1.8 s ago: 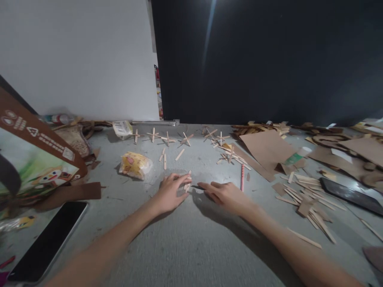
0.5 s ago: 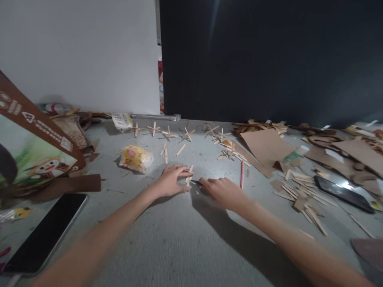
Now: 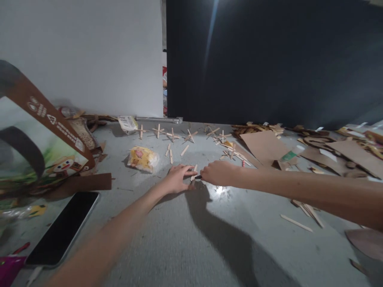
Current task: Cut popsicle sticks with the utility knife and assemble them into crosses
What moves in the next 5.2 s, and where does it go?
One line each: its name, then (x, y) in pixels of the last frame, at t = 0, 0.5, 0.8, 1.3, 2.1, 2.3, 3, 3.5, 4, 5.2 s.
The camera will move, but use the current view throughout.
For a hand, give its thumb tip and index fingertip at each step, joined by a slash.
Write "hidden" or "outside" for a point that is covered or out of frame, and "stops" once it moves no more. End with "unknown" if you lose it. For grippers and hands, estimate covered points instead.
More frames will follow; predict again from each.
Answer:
left hand: (197, 190)/(197, 169) (197, 189)/(196, 169) (196, 187)/(196, 164) (190, 167)/(191, 165) (202, 177)/(197, 163) (202, 178)/(197, 161) (204, 180)/(201, 169) (204, 184)/(203, 172) (204, 184)/(202, 171) (208, 185)/(202, 165)
right hand: (210, 177)/(208, 178) (209, 177)/(206, 180) (206, 180)/(205, 179) (204, 177)/(206, 178) (203, 176)/(204, 176) stops

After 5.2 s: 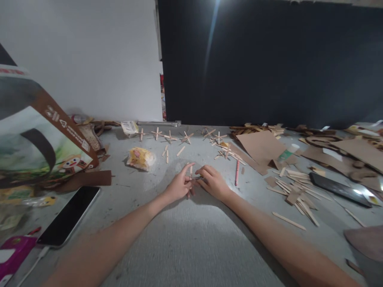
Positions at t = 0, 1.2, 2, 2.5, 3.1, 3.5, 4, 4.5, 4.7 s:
right hand: (196, 177)/(195, 176) (197, 178)/(196, 178) (203, 173)/(195, 172) (203, 174)/(194, 172) (202, 174)/(193, 173) stops

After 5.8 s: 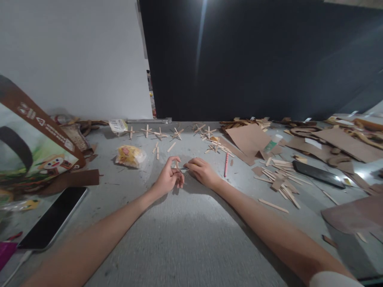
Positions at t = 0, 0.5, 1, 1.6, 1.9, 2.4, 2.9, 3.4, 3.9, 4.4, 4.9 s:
wooden popsicle stick: (178, 167) (179, 169) (178, 167) (179, 167) (179, 166) (176, 164) (178, 163) (176, 163) stops
left hand: (183, 174)/(179, 164) (185, 178)/(183, 167) (184, 175)/(183, 162) (185, 176)/(186, 161) (187, 173)/(184, 158) (184, 169)/(178, 159) (184, 169)/(180, 155) (183, 166)/(176, 165) (185, 166)/(175, 169) (179, 164)/(171, 167) (180, 167)/(173, 168)
right hand: (189, 170)/(181, 168) (188, 172)/(180, 171) (189, 170)/(181, 169) (188, 171)/(180, 170) (189, 170)/(181, 170) (193, 167)/(184, 167) (192, 167)/(183, 167) (193, 167)/(184, 166) (192, 166)/(185, 166) (184, 171)/(183, 175) (181, 173)/(185, 180)

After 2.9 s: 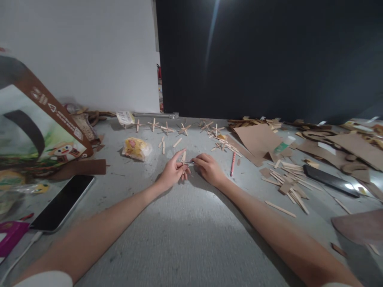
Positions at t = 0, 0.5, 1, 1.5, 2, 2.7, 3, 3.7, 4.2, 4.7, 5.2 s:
yellow and black utility knife: (193, 163) (194, 162) (194, 162) (193, 164) (193, 167) (195, 170) (196, 174) (198, 166) (197, 168) (195, 169) (193, 170)
left hand: (190, 164)/(186, 150) (189, 161)/(181, 160) (191, 161)/(181, 163) (185, 159)/(177, 162) (186, 162)/(178, 162) (188, 163)/(180, 164) (188, 164)/(180, 162) (193, 168)/(185, 167) (194, 171)/(186, 168) (193, 172)/(187, 167) (190, 168)/(186, 154)
right hand: (197, 163)/(189, 162) (198, 163)/(189, 161) (198, 162)/(190, 161) (189, 166)/(188, 170) (187, 168)/(190, 175) (187, 170)/(189, 176) (186, 170)/(187, 174) (191, 164)/(189, 165) (191, 167)/(188, 165) (190, 170)/(189, 166) (191, 171)/(188, 167)

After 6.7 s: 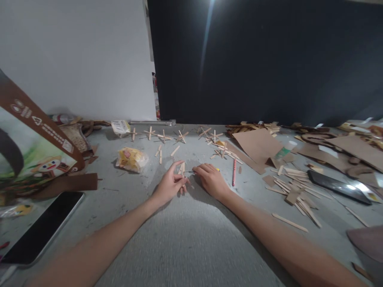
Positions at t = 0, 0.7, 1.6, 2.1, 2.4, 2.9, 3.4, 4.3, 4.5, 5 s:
left hand: (191, 177)/(185, 163) (192, 179)/(185, 164) (190, 176)/(183, 163) (192, 181)/(186, 166) (192, 183)/(187, 167) (192, 185)/(189, 167) (190, 184)/(189, 167) (191, 181)/(187, 167) (191, 183)/(189, 166) (189, 184)/(190, 168)

